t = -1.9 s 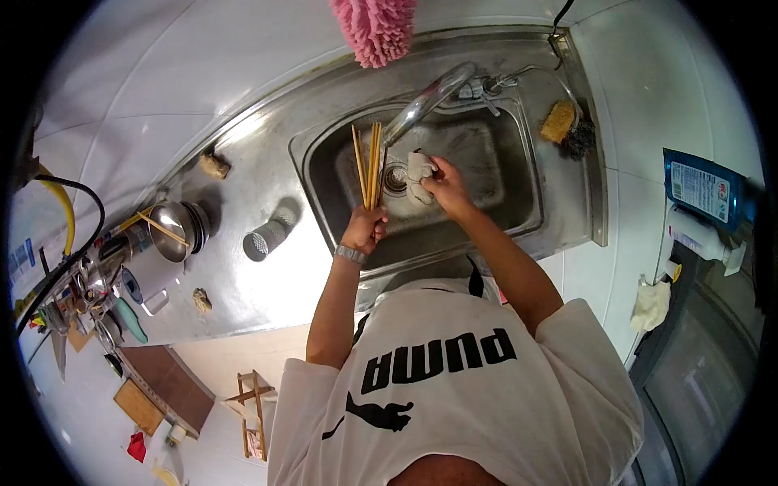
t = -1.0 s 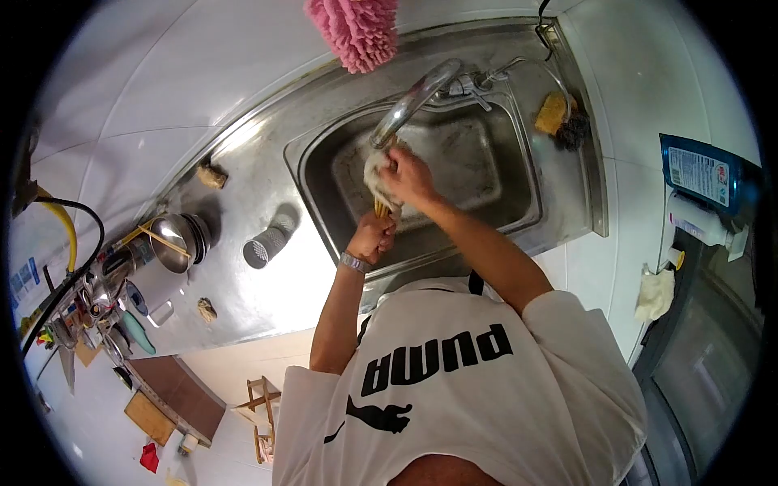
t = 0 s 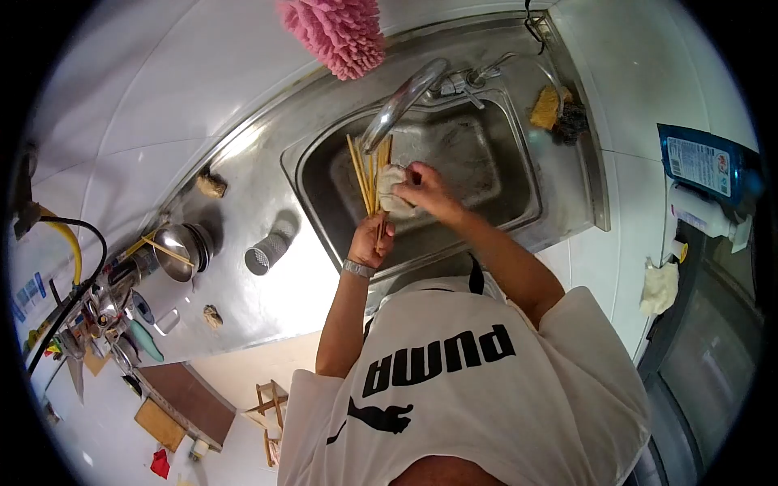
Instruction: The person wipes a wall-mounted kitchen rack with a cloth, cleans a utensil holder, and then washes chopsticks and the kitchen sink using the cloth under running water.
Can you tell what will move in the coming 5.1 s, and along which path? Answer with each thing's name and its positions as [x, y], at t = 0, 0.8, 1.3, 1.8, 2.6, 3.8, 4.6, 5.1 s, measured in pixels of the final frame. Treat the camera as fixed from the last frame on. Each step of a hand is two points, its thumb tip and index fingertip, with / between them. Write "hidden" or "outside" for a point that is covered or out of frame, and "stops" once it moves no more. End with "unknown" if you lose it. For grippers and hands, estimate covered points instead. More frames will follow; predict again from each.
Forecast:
bundle of wooden chopsticks: [371, 180] [380, 191] [382, 195] [394, 200] [381, 185] [336, 238] [315, 247] [329, 233]
off-white dishcloth: [393, 190] [395, 156] [392, 168] [421, 157] [392, 158] [331, 152] [340, 163] [400, 145]
left hand: [378, 211]/[386, 216] [392, 225]/[386, 234] [392, 227]/[385, 234] [397, 237]/[389, 242] [363, 215]/[360, 212] [351, 275]/[350, 281] [335, 279]/[336, 289] [352, 270]/[351, 279]
right hand: [397, 189]/[404, 183] [386, 166]/[394, 156] [383, 164]/[392, 155] [422, 145]/[425, 140] [397, 165]/[394, 155] [333, 149]/[332, 142] [339, 161]/[347, 153] [402, 144]/[405, 138]

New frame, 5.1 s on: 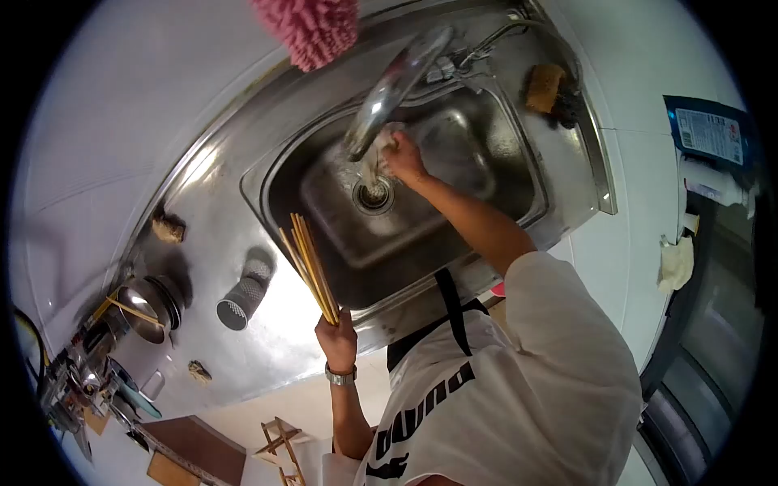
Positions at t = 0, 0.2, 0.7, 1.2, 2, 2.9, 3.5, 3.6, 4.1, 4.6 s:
bundle of wooden chopsticks: [311, 270] [315, 263] [323, 254] [323, 266] [326, 269] [318, 268] [296, 294] [296, 300] [303, 304] [303, 301]
off-white dishcloth: [379, 151] [404, 122] [452, 100] [483, 93] [453, 122] [415, 165] [390, 195] [416, 168] [357, 159] [376, 137]
left hand: [346, 310]/[347, 321] [353, 304]/[354, 316] [359, 294]/[362, 309] [360, 302]/[363, 316] [365, 301]/[367, 317] [353, 305]/[353, 319] [331, 324]/[332, 336] [331, 330]/[332, 341] [337, 332]/[339, 342] [337, 329]/[339, 342]
right hand: [381, 149]/[383, 142] [415, 120]/[421, 112] [459, 97]/[466, 85] [475, 107]/[468, 94] [462, 139]/[456, 127] [498, 218]/[501, 212] [406, 202]/[402, 187] [415, 188]/[416, 171] [359, 173]/[359, 166] [362, 158]/[373, 143]

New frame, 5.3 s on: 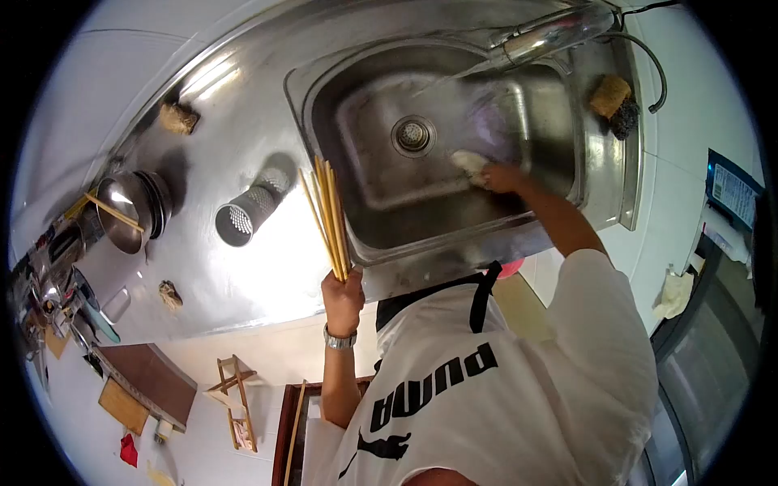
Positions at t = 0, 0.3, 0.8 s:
bundle of wooden chopsticks: [329, 220] [330, 215] [355, 206]
off-white dishcloth: [470, 166] [429, 211] hidden
left hand: [357, 266]/[355, 281] [356, 266]/[352, 277] [376, 264]/[370, 274]
right hand: [480, 190]/[476, 181] [429, 219]/[431, 215] [494, 212]/[494, 205]

